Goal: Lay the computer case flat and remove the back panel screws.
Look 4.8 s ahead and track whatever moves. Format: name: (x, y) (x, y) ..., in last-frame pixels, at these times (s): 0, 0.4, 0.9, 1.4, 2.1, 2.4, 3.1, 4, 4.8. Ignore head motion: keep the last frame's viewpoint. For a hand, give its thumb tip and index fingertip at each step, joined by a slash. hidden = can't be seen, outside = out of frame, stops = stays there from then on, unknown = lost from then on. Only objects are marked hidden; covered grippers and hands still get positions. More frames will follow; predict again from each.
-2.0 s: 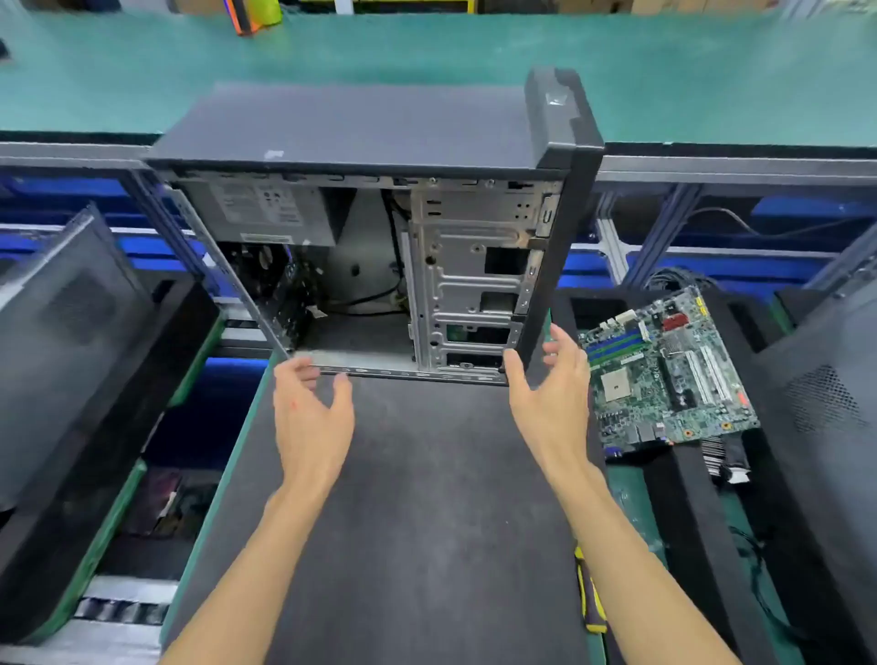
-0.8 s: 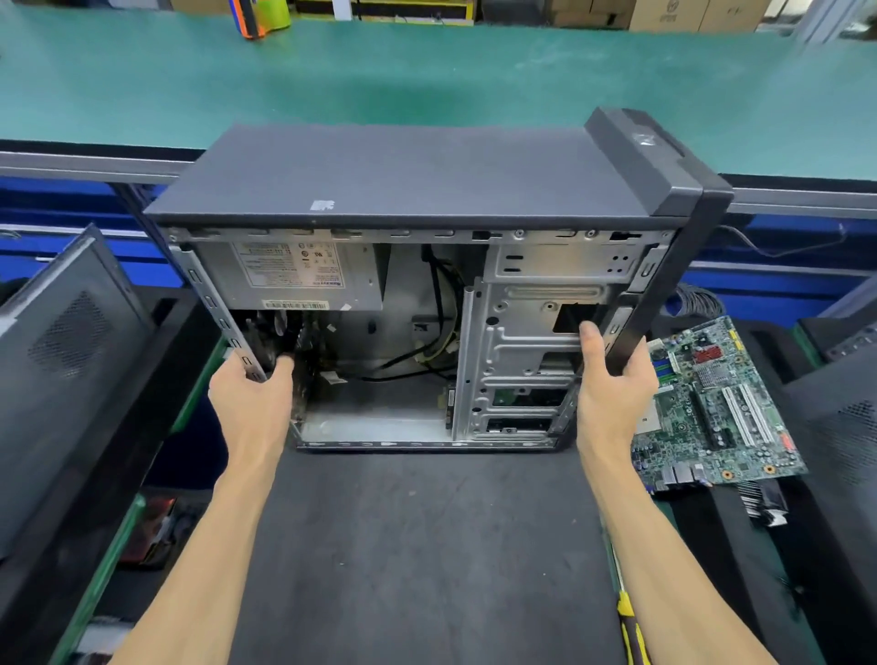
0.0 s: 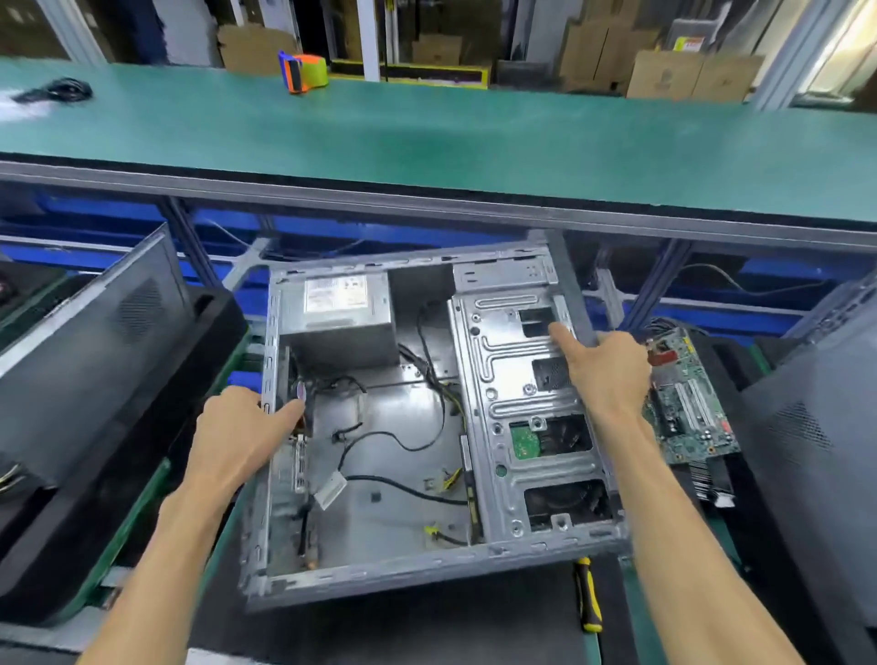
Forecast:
open gray computer case: (432, 418) (421, 421) (419, 414) (421, 430) (420, 437) (414, 418) (409, 390) (417, 384) (405, 393)
left hand: (300, 394)/(253, 426) (306, 395)/(265, 423) (325, 405)/(296, 422) (315, 404)/(302, 406) (312, 428)/(287, 428) (318, 435)/(278, 438) (267, 337)/(230, 335) (270, 404)/(267, 402) (472, 529)/(494, 541)
right hand: (555, 318)/(570, 356) (530, 330)/(555, 357) (525, 342)/(558, 358) (563, 404)/(634, 396) (559, 450)/(633, 468) (560, 405)/(615, 410) (500, 405)/(548, 407) (536, 410)/(560, 379) (586, 544)/(595, 537)

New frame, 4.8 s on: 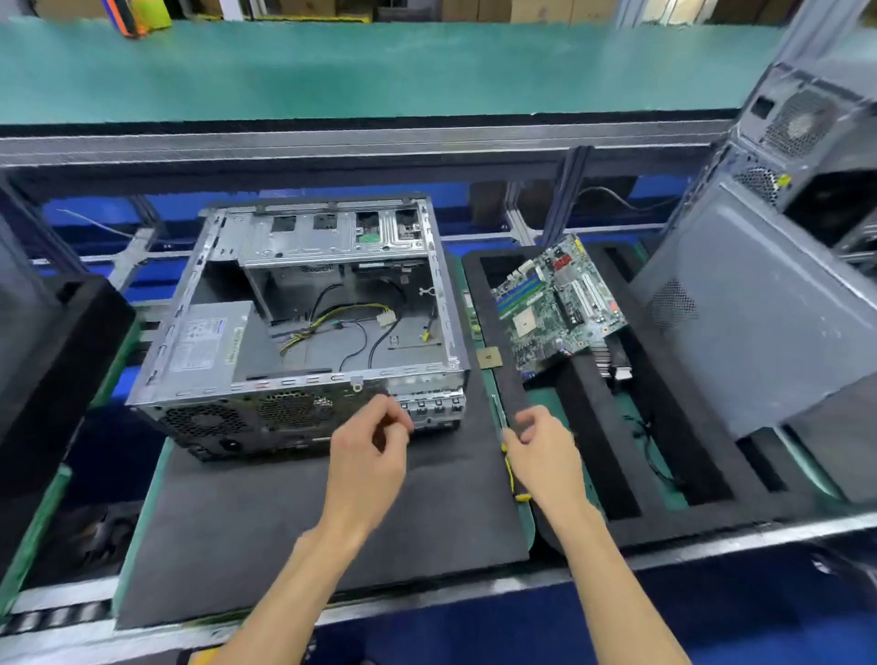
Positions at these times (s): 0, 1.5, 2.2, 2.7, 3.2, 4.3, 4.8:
yellow and black screwdriver: (510, 463) (359, 480) (352, 471) (350, 443) (353, 454) hidden (351, 475)
left hand: (394, 431)/(412, 433) (325, 399)/(329, 366) (312, 395)/(328, 371) stops
right hand: (508, 430)/(516, 423) (335, 477)/(313, 482) (327, 451)/(312, 467) (331, 460)/(310, 469) (321, 465)/(304, 476) unknown

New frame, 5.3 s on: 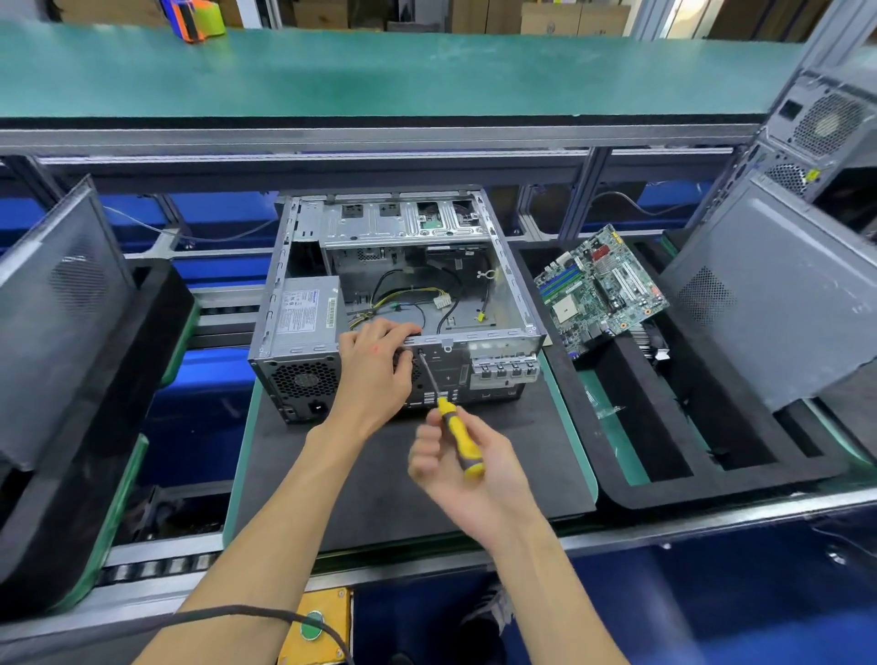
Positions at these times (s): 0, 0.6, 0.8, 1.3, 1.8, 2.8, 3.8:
yellow and black screwdriver: (452, 420) (449, 425) (446, 415) (437, 413) (436, 418) (439, 416) (473, 446)
left hand: (402, 351)/(417, 334) (403, 351)/(416, 333) (405, 351)/(418, 332) (404, 351)/(417, 332) (405, 353)/(418, 333) (405, 350)/(405, 368) (446, 454)/(444, 454)
right hand: (440, 414)/(421, 421) (449, 410)/(426, 430) (437, 414)/(439, 439) (436, 414)/(416, 435) (424, 416)/(421, 439) (423, 418)/(433, 436) (476, 453)/(458, 467)

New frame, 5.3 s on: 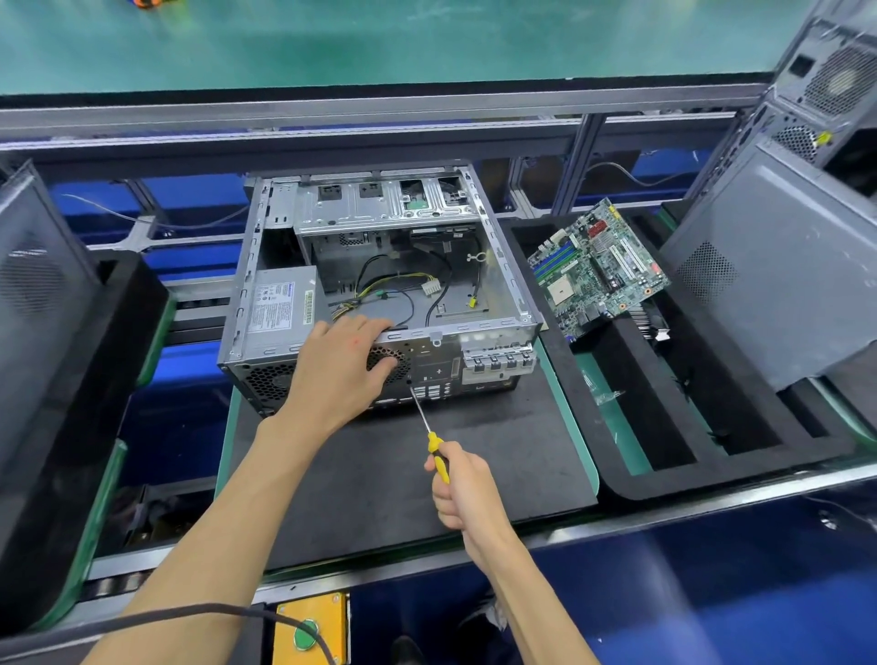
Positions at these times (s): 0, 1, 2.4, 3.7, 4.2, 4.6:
yellow and black screwdriver: (434, 444) (431, 442) (428, 443) (434, 448) (428, 456) (451, 452)
left hand: (394, 355)/(388, 322) (391, 356)/(384, 324) (391, 358)/(384, 325) (387, 387)/(389, 396) (410, 386)/(424, 393) (409, 385)/(418, 391)
right hand: (439, 454)/(432, 467) (424, 441)/(420, 469) (426, 440)/(420, 455) (428, 434)/(433, 454) (426, 446)/(406, 462) (449, 452)/(427, 462)

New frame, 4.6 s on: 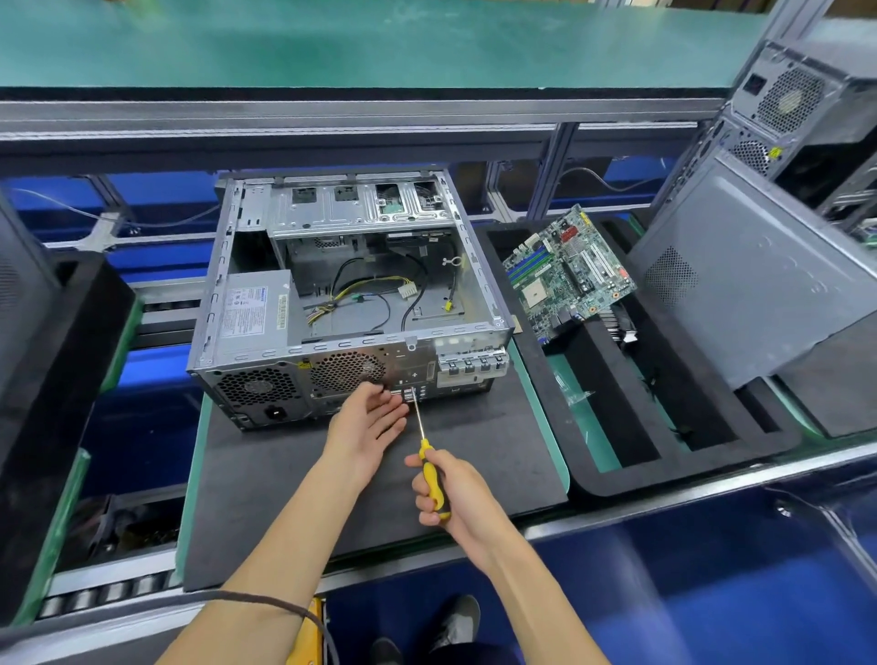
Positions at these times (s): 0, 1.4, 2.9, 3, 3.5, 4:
yellow and black screwdriver: (426, 455) (330, 436) (322, 431) (321, 428) (309, 429) (304, 437)
small black screw: (393, 400) hidden (408, 463) stops
left hand: (385, 389)/(394, 395) (293, 366)/(298, 347) (300, 371)/(305, 337) stops
right hand: (424, 455)/(403, 465) (336, 441)/(312, 461) (337, 434)/(308, 464) (330, 436)/(306, 468) (292, 431)/(284, 460) (301, 440)/(279, 460)

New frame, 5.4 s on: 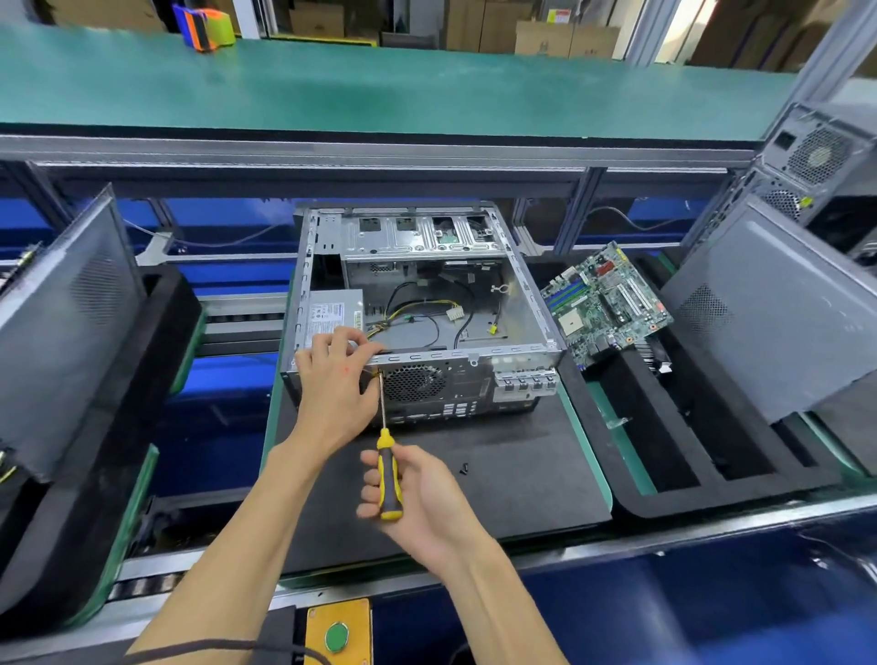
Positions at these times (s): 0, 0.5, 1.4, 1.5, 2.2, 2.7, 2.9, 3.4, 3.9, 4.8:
yellow and black screwdriver: (386, 447) (393, 440) (400, 448) (400, 448) (412, 450) (413, 452) (414, 449) (426, 453) (478, 485) (401, 466)
small black screw: hidden hidden hidden hidden (387, 374) (385, 372) (385, 372) (395, 390) (414, 422) (444, 476)
left hand: (371, 380)/(379, 350) (351, 384)/(378, 349) (382, 382)/(391, 347) (385, 379)/(391, 352) (381, 374)/(375, 373) (376, 368)/(371, 368) (375, 368)/(365, 369) (390, 386)/(379, 388) (451, 477)/(441, 475) (414, 371)/(401, 351)
right hand: (386, 449)/(358, 462) (375, 438)/(383, 457) (398, 445)/(382, 462) (400, 447)/(383, 464) (411, 448)/(393, 463) (412, 448)/(393, 463) (414, 447)/(394, 463) (424, 451)/(405, 467) (475, 486)/(461, 499) (402, 472)/(388, 488)

